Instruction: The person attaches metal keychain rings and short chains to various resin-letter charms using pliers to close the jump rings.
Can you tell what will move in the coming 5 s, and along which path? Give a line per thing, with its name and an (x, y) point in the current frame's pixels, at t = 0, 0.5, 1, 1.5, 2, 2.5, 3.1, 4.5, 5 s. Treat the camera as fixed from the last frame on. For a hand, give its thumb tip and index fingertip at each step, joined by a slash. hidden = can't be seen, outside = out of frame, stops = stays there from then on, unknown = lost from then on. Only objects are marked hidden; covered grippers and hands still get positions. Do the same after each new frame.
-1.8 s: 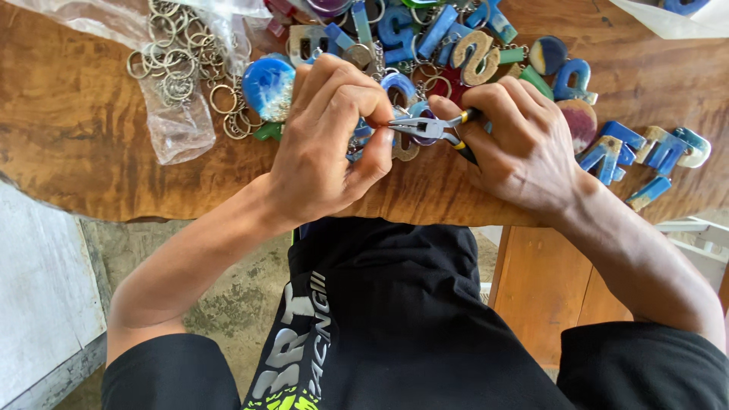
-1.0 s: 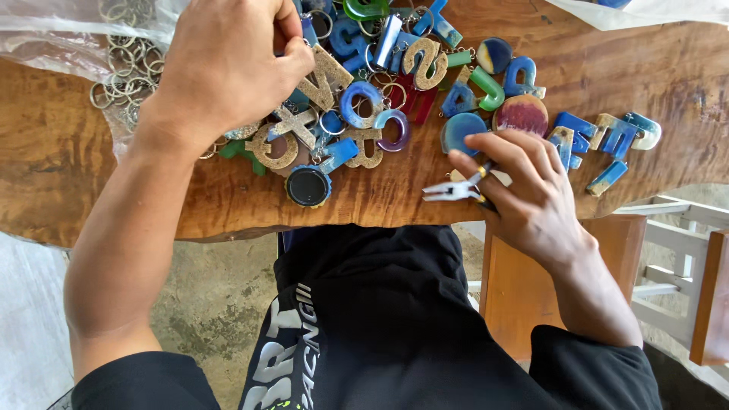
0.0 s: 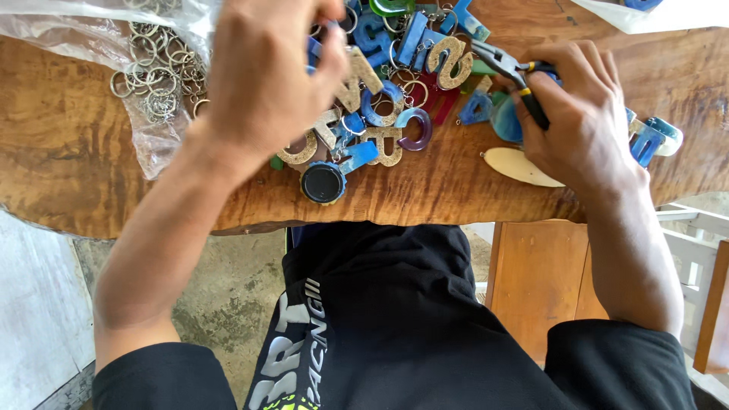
needle-nose pliers with black and yellow handles: (513, 71) (505, 106) (527, 95) (536, 85) (460, 160) (460, 133) (444, 129) (434, 88) (435, 91)
blue resin letter A charm: (476, 105) (476, 105) (467, 122) (460, 137) (405, 198) (425, 172) stops
left hand: (341, 32)/(338, 25) (451, 151)/(465, 111) (481, 97)/(474, 85) (481, 148)/(472, 112) (208, 71)/(198, 57) (143, 47)/(144, 64) (215, 78)/(217, 92) unknown
right hand: (514, 90)/(532, 95) (526, 111)/(525, 123) (515, 99)/(515, 90) (489, 134)/(493, 94) (434, 193)/(437, 176) (448, 164)/(455, 147) (439, 153)/(459, 146) (401, 141)/(398, 113) (401, 142)/(399, 114)

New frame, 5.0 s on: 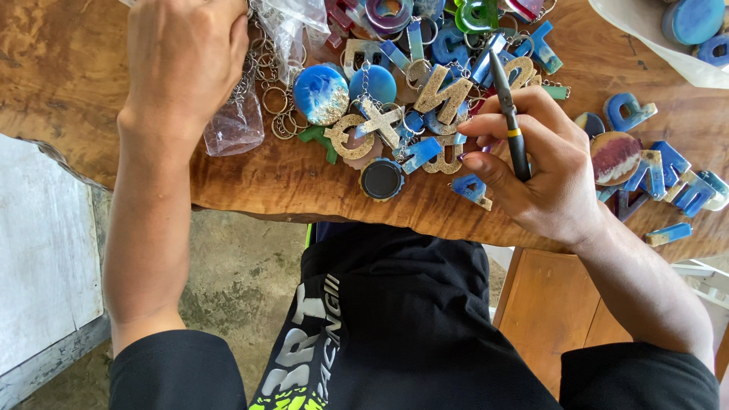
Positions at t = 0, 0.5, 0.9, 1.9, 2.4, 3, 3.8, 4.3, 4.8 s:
needle-nose pliers with black and yellow handles: (509, 110) (508, 109) (504, 110) (501, 111) (505, 107) (501, 108) (395, 76) (395, 91) (404, 86)
metal key ring with short chain: hidden hidden hidden hidden hidden (242, 46) (340, 104) (352, 122) (345, 125)
metal key ring with short chain: hidden hidden hidden hidden hidden (238, 49) (335, 105) (343, 124) (334, 126)
left hand: (236, 11)/(227, 23) outside/(227, 3) outside unknown
right hand: (464, 155)/(466, 127) (464, 151)/(466, 125) (463, 152)/(464, 127) (461, 153)/(458, 131) (464, 150)/(464, 126) (458, 150)/(459, 129) (347, 151)/(359, 119) (358, 140)/(363, 135) (377, 134)/(362, 127)

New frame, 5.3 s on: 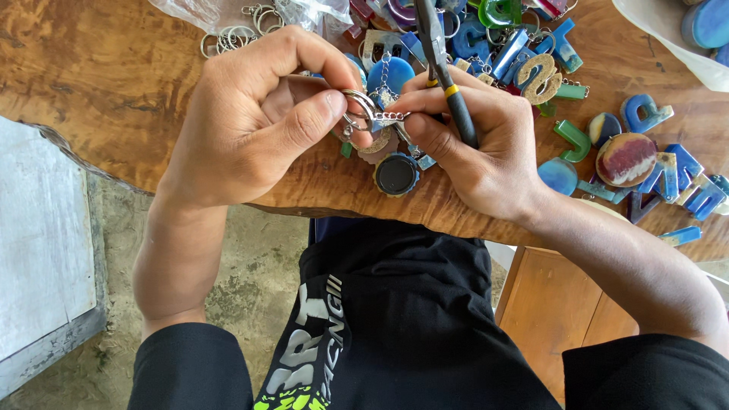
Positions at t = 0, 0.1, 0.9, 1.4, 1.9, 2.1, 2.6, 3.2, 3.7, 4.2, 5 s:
needle-nose pliers with black and yellow handles: (441, 68) (443, 65) (484, 39) (525, 39) (526, 67) (517, 72) (499, 120) (498, 125) (496, 126) (496, 126) (496, 138)
metal key ring with short chain: (376, 115) (378, 116) (423, 118) (440, 117) (458, 119) (457, 120) (443, 119) (457, 120) (447, 124) (447, 125) (449, 139)
metal key ring with short chain: (354, 112) (352, 111) (310, 111) hidden hidden hidden hidden hidden hidden hidden hidden
left hand: (339, 93)/(349, 90) (338, 95)/(349, 93) (317, 92)/(322, 86) (244, 18)/outside (455, 108)/(454, 109) (445, 105)/(452, 119) (421, 111)/(437, 116) (438, 110)/(451, 118) (435, 110)/(447, 118) (437, 111)/(447, 116) (447, 125)/(457, 127)
right hand: (406, 120)/(393, 111) (407, 118)/(394, 109) (431, 106)/(426, 96) (463, 105)/(454, 96) (463, 129)/(461, 113) (455, 126)/(458, 119) (546, 96)/(522, 96) (535, 88)/(518, 98) (530, 92)/(521, 105) (509, 110)/(524, 109) (516, 100)/(539, 127)

